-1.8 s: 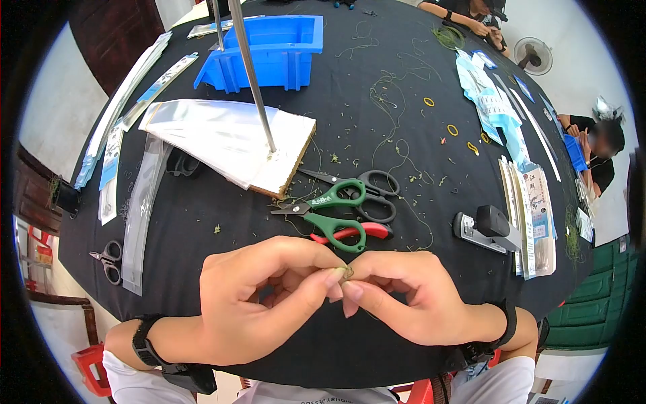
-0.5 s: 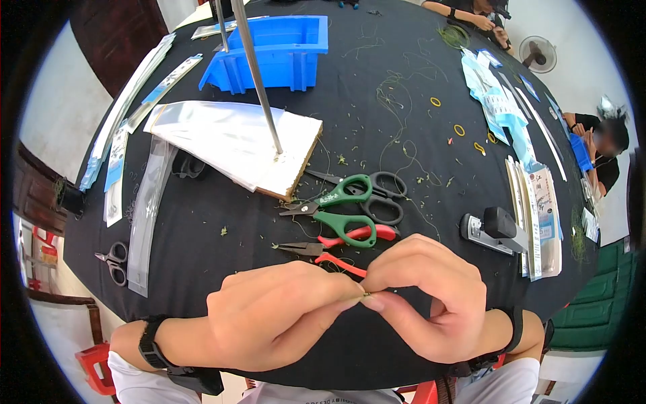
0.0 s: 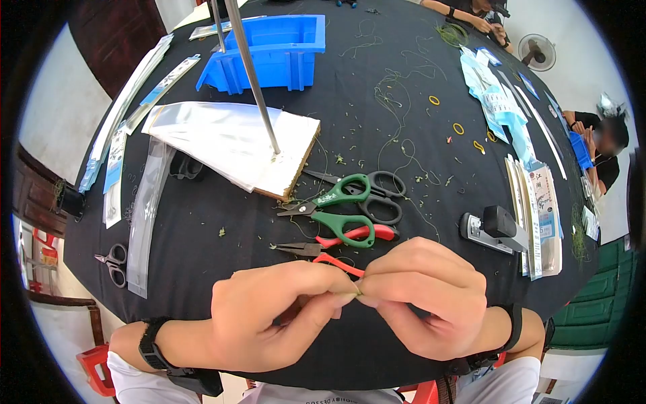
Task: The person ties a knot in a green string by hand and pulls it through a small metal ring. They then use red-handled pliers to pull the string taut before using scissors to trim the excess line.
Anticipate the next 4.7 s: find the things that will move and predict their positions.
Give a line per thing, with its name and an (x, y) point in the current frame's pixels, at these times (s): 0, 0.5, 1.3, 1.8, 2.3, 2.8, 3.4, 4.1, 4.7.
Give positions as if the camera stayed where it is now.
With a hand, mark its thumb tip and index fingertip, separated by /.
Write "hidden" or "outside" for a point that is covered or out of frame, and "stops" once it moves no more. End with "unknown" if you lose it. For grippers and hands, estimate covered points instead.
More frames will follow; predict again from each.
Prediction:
thin green string: (358, 292) (357, 291) (347, 275) (349, 287) (363, 294) (357, 298) (366, 298) (360, 300) (354, 293)
left hand: (338, 296)/(346, 280) (331, 293)/(334, 280) (323, 277)/(328, 264) (324, 277)/(341, 273) (332, 296)/(352, 296) (333, 293)/(340, 291) (336, 288)/(352, 288) (328, 289)/(352, 290) (327, 281)/(347, 278)
right hand: (368, 295)/(370, 287) (365, 298)/(357, 262) (342, 313)/(334, 300) (372, 305)/(357, 297) (380, 291)/(381, 273) (359, 307)/(348, 298) (382, 311)/(379, 293) (362, 298)/(349, 294) (358, 320)/(351, 312)

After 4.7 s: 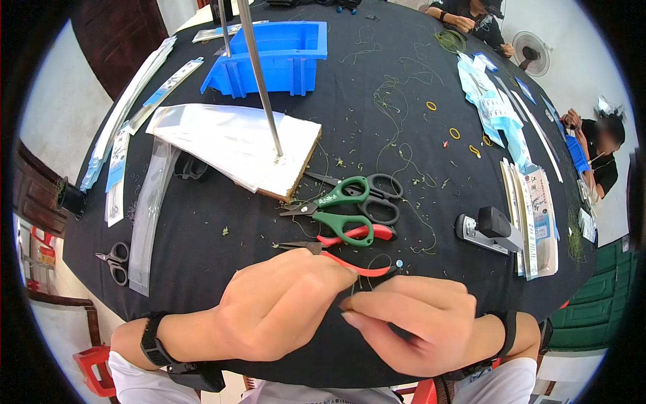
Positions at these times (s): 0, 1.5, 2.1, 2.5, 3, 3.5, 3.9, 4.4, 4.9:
thin green string: (354, 286) (368, 291) (366, 293) (369, 297) (357, 282) (360, 281) (358, 279) (360, 283) (356, 277)
left hand: (329, 275)/(349, 271) (337, 294)/(356, 295) (338, 298)/(344, 288) (347, 305)/(348, 299) (346, 271)/(342, 274) (345, 280)/(344, 276) (339, 280)/(341, 271) (340, 285)/(348, 277) (333, 276)/(343, 271)
right hand: (359, 313)/(352, 304) (383, 281)/(376, 274) (375, 283)/(372, 270) (382, 288)/(381, 272) (374, 287)/(368, 269) (378, 292)/(368, 272) (376, 286)/(370, 269) (387, 285)/(379, 272) (372, 291)/(368, 282)

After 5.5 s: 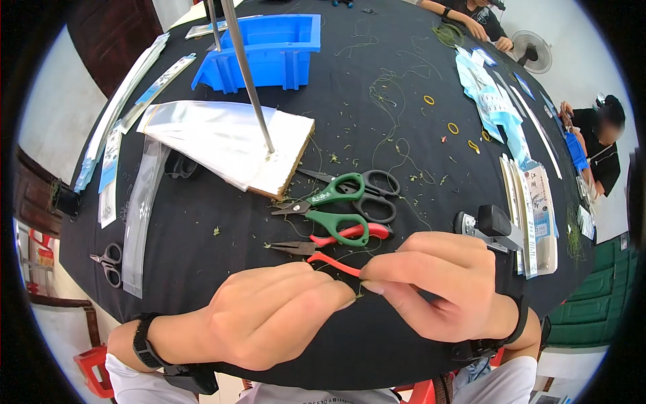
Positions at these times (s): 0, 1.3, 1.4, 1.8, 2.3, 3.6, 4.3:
thin green string: (359, 291) (348, 283) (349, 282) (364, 295) (359, 303) (366, 303) (351, 301)
left hand: (325, 296)/(341, 287) (324, 286)/(332, 274) (323, 282)/(332, 274) (327, 301)/(344, 289) (327, 300)/(346, 300) (322, 310)/(346, 296) (323, 297)/(334, 294)
right hand: (377, 285)/(375, 269) (366, 303)/(360, 293) (363, 303)/(357, 293) (389, 290)/(382, 277) (369, 290)/(362, 282) (385, 297)/(379, 283) (359, 307)/(349, 302)

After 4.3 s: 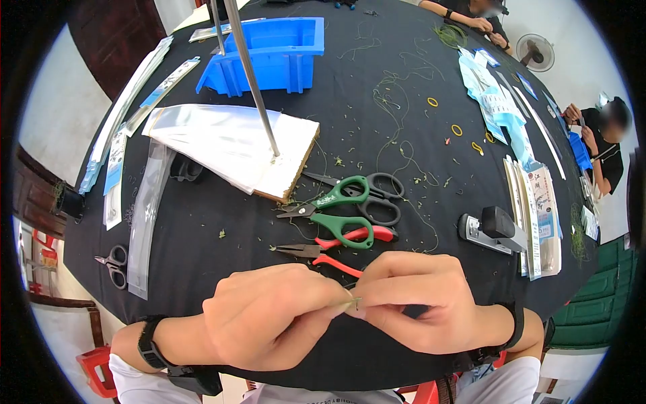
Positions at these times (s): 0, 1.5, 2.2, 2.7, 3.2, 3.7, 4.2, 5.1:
thin green string: (355, 303) (357, 299) (362, 303) (363, 300) (388, 277) (361, 304) (359, 296) (380, 264)
left hand: (328, 298)/(338, 296) (331, 292)/(340, 287) (333, 300)/(346, 295) (338, 305)/(352, 277) (344, 301)/(354, 286) (351, 311)/(353, 297) (345, 303)/(344, 300) (344, 300)/(343, 302)
right hand: (363, 309)/(353, 304) (363, 283)/(352, 263) (372, 308)/(369, 299) (381, 300)/(375, 295) (397, 282)/(373, 281) (375, 308)/(365, 309) (377, 298)/(373, 292) (466, 167)/(467, 160)

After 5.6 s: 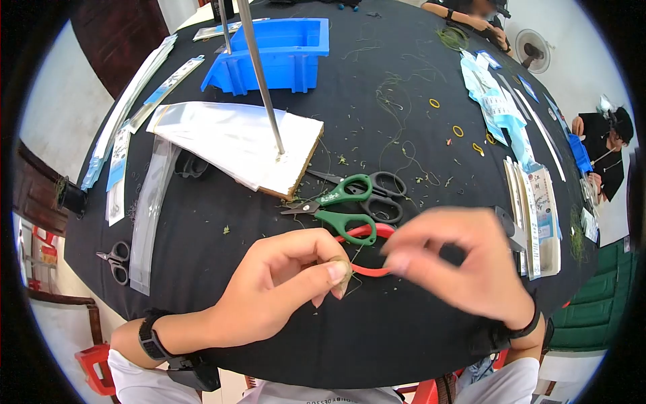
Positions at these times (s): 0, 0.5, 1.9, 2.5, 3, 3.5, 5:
thin green string: (352, 277) (349, 277) (380, 261) (393, 247) (354, 273) (357, 274) (360, 272)
left hand: (343, 268)/(338, 282) (325, 254)/(328, 260) (352, 295)/(350, 300) (352, 288)/(346, 298) (345, 278)/(348, 280) stops
right hand: (394, 263)/(393, 252) (373, 310)/(391, 313) (444, 184)/(447, 180) (475, 146)/(476, 144) (376, 298)/(371, 278) (379, 287)/(368, 282) (395, 276)/(381, 256)

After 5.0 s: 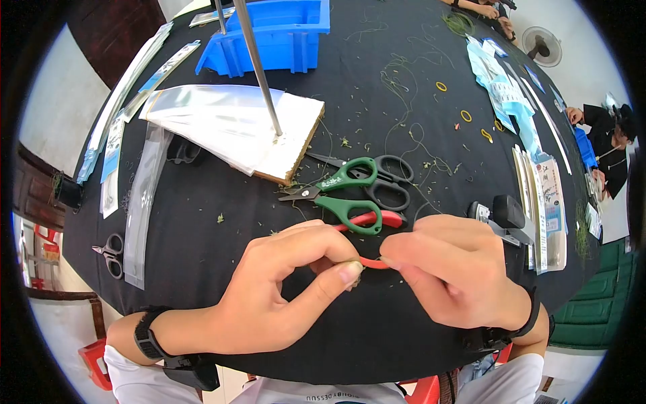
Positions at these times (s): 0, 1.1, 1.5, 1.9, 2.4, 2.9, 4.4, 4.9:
right hand: (402, 269)/(388, 248) (368, 282)/(370, 268) (373, 277)/(373, 268) (370, 282)/(371, 271) (370, 278)/(371, 267) (378, 273)/(379, 264) (383, 279)/(374, 265) (373, 276)/(371, 266)

